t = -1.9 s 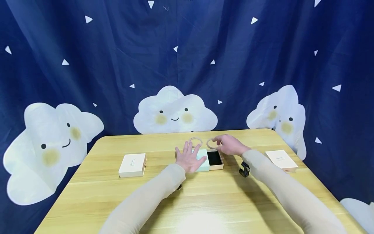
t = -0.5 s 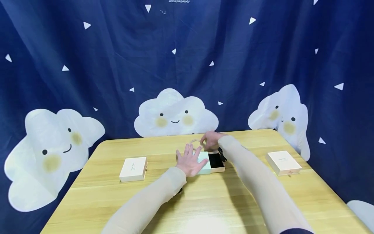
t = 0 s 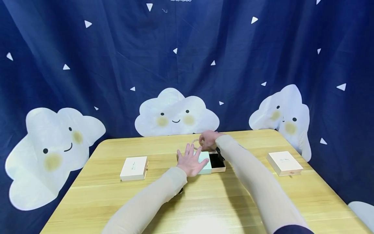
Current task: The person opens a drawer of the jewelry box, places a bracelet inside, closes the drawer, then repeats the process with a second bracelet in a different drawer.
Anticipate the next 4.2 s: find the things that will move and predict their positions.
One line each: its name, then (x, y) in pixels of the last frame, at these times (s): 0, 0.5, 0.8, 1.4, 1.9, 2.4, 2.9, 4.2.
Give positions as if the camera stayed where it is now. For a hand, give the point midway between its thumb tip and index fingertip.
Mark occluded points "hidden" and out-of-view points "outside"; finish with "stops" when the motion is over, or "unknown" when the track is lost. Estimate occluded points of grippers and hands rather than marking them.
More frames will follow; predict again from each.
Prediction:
pale bangle bracelet: (198, 144) (199, 144) (200, 144) (201, 144) (201, 144) (201, 143) (201, 142) (208, 143)
right hand: (200, 147) (201, 148) (203, 148) (199, 144) (200, 144) (200, 143) (198, 142) (204, 137)

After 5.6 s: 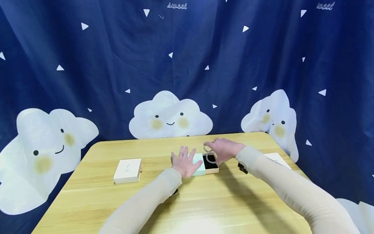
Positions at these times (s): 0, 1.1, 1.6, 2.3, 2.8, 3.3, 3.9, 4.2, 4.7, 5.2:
right hand: (210, 155) (203, 157) (202, 158) (205, 157) (210, 160) (212, 160) (212, 160) (212, 160) (211, 161) (209, 161)

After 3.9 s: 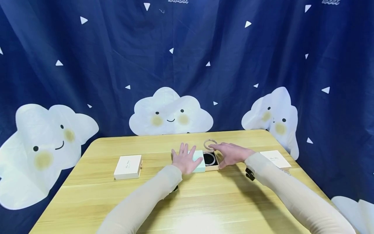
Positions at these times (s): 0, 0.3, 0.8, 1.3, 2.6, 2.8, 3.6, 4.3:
right hand: (213, 158) (213, 158) (211, 158) (209, 158) (204, 158) (203, 158) (200, 158) (199, 159)

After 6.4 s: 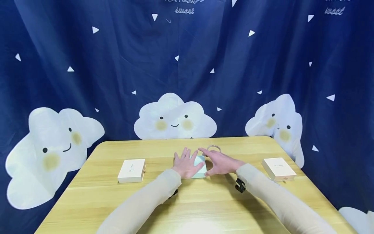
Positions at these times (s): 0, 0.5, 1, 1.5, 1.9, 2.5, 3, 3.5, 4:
mint green jewelry box with drawer: (196, 167) (196, 167) (192, 165) (187, 166) (184, 165) (174, 165) (167, 167) (161, 168) (157, 168)
right hand: (200, 163) (200, 163) (197, 162) (191, 162) (188, 161) (177, 161) (171, 163) (165, 164) (161, 165)

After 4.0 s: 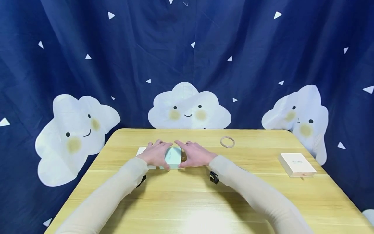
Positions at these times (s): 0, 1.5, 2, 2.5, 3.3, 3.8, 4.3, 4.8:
left hand: (170, 157) (184, 146) (186, 147) (186, 148) unknown
right hand: (175, 155) (192, 153) (212, 151) (234, 148) (266, 143) (281, 146) (290, 152) (287, 153)

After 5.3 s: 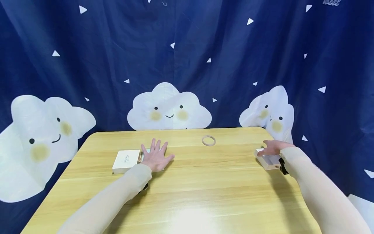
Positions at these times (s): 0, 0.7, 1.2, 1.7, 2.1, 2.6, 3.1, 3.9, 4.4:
pale pink jewelry box: (269, 158) (262, 157) (253, 155) (241, 154) (231, 153) (220, 152) (212, 152) (202, 154) (201, 154)
right hand: (261, 149) (253, 147) (243, 145) (230, 145) (220, 145) (210, 147) (202, 148) (193, 151) (191, 152)

